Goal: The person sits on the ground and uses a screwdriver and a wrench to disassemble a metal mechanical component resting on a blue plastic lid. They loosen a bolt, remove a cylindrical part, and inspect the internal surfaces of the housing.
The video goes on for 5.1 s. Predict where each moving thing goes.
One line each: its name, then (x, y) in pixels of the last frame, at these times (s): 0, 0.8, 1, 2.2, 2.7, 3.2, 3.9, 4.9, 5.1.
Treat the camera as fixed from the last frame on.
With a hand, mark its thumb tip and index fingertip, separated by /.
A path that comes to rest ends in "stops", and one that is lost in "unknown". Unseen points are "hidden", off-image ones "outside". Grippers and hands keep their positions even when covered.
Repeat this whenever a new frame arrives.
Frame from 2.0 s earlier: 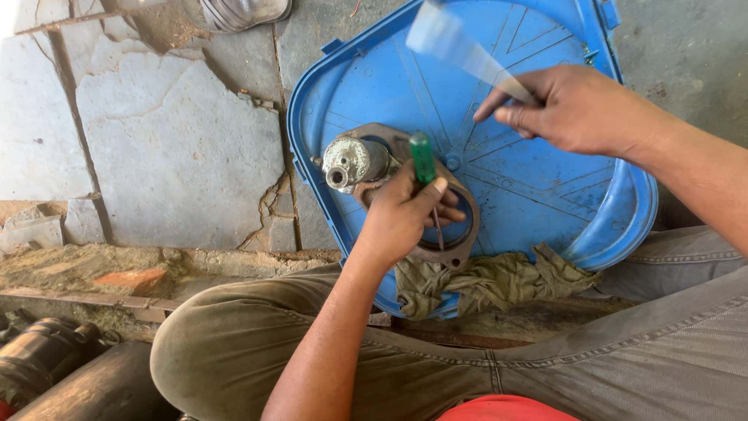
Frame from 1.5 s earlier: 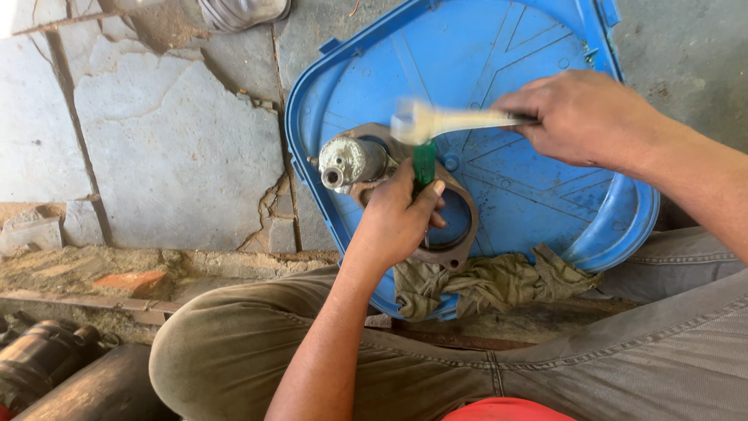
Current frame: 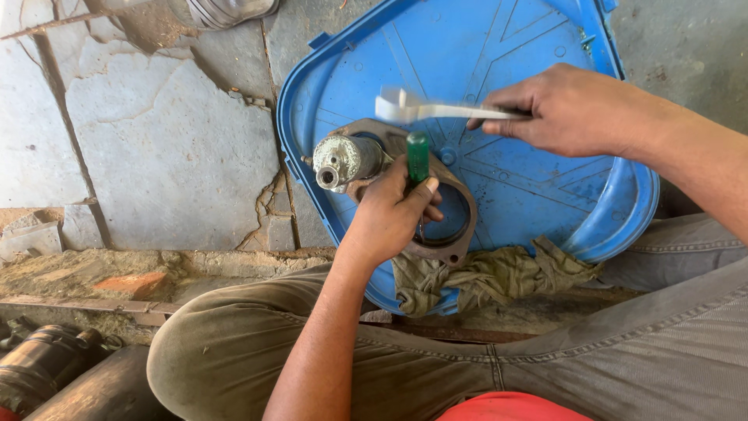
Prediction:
silver open-ended wrench: (477, 112) (477, 113) (481, 111) (478, 109) (482, 81) (485, 120) (484, 112) (575, 123) (614, 105)
green-handled screwdriver: (418, 182) (429, 184) (430, 181) (419, 181) (414, 175) (418, 182) (424, 177) (468, 178) (471, 167)
left hand: (432, 182)/(432, 174) (441, 183)/(443, 172) (443, 181)/(444, 165) (433, 180)/(432, 158) (429, 178)/(425, 164) (431, 179)/(429, 174) (437, 177)/(440, 171) (485, 186)/(485, 173) (484, 172)/(485, 157)
right hand: (497, 133)/(490, 123) (494, 134)/(487, 120) (504, 134)/(491, 120) (493, 128)/(487, 113) (503, 112)/(498, 101) (496, 136)/(492, 125) (497, 136)/(491, 117) (563, 163)/(556, 134) (578, 145)/(586, 125)

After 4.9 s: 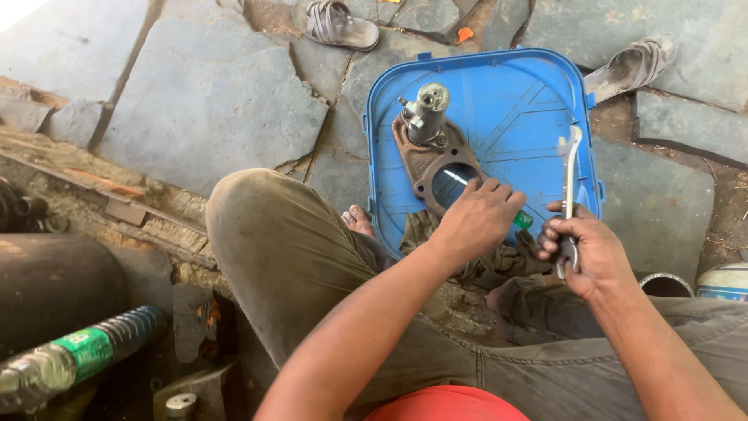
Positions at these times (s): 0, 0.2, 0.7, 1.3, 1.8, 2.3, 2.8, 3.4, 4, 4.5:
silver open-ended wrench: (569, 199) (593, 196) (548, 201) (549, 188) (586, 181) (545, 200) (544, 193) (568, 176) (542, 189) (546, 183)
green-handled screwdriver: (496, 203) (499, 198) (501, 175) (497, 170) (504, 179) (493, 171) (494, 160) (490, 162) (484, 158) (483, 161)
left hand: (506, 212)/(509, 204) (507, 205)/(512, 195) (513, 174)/(516, 167) (502, 168)/(504, 160) (508, 175)/(521, 167) (502, 169)/(505, 163) (493, 158)/(495, 154) (499, 178)/(506, 151) (494, 167)/(492, 151) (493, 171)/(490, 151)
right hand: (555, 220)/(554, 205) (567, 213)/(574, 205) (537, 232)/(540, 204) (539, 224)/(538, 198) (559, 207)/(566, 189) (525, 232)/(526, 212) (536, 226)/(530, 205) (557, 206)/(553, 182) (542, 223)/(535, 195) (549, 212)/(545, 182)

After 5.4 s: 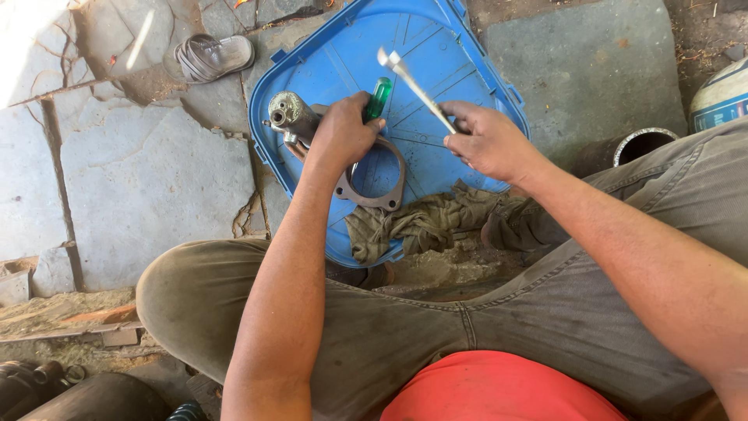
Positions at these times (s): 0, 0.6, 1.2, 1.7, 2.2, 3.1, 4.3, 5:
silver open-ended wrench: (435, 109) (449, 90) (435, 110) (442, 109) (436, 110) (435, 111) (377, 232) (374, 230)
green-handled screwdriver: (370, 118) (381, 119) (372, 123) (383, 121) (369, 119) (377, 121) (355, 202) (352, 198)
left hand: (384, 122)/(369, 114) (394, 122)/(389, 104) (384, 127)/(370, 119) (387, 122)/(379, 112) (378, 119)/(368, 110) (391, 123)/(378, 110) (377, 206)/(353, 171) (372, 200)/(346, 171)
right hand: (448, 143)/(433, 116) (459, 128)/(449, 92) (448, 144)/(433, 118) (453, 136)/(440, 108) (451, 142)/(435, 117) (450, 140)/(439, 115) (404, 242)/(392, 226) (397, 238)/(393, 222)

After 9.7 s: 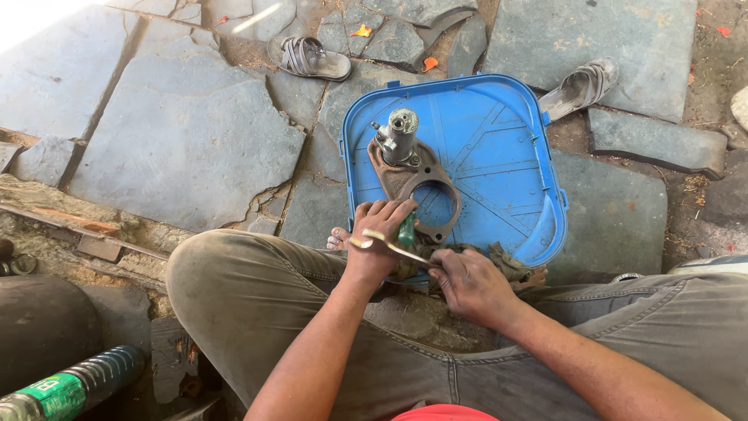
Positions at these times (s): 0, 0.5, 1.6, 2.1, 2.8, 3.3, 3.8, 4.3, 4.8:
silver open-ended wrench: (411, 256) (416, 247) (414, 251) (425, 237) (502, 194) (502, 194) (516, 204) (527, 269) (513, 313)
green-handled screwdriver: (407, 226) (417, 222) (407, 223) (416, 221) (378, 181) (397, 190) (454, 240) (461, 245) (462, 246)
left hand: (414, 224)/(414, 200) (420, 232)/(421, 202) (412, 229)/(417, 202) (413, 240)/(422, 206) (388, 169)/(391, 184) (419, 186)/(417, 177) (450, 241)/(461, 234) (457, 251)/(469, 244) (460, 253)/(470, 245)
right hand: (432, 271)/(437, 260) (433, 265)/(439, 254) (434, 271)/(438, 260) (440, 252)/(444, 243) (475, 220)/(485, 197) (468, 211)/(486, 188) (513, 222)/(536, 211) (526, 267)/(509, 252) (504, 323)/(508, 324)

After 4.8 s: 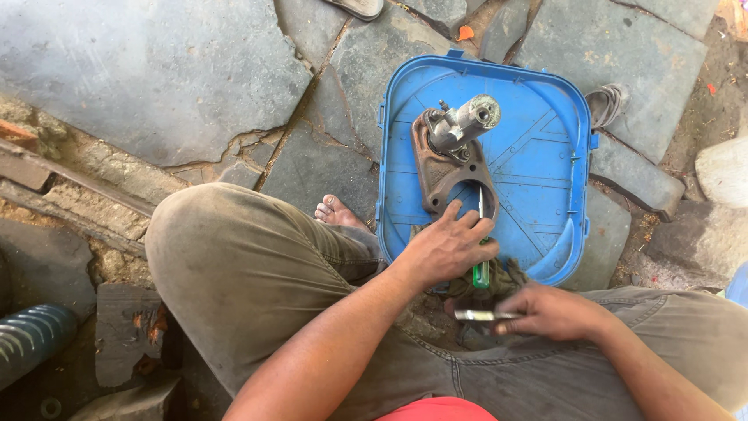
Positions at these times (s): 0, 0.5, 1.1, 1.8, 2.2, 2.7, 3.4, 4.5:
silver open-ended wrench: (510, 316) (508, 293) (518, 301) (508, 310) (510, 298) (513, 298) (514, 308) (510, 292)
right hand: (500, 324)/(498, 323) (495, 306)/(484, 299) (514, 328)/(502, 322) (506, 329)/(492, 320) (506, 323)/(492, 314) (509, 321)/(494, 315) (510, 319)/(491, 310) (512, 314)/(497, 300)

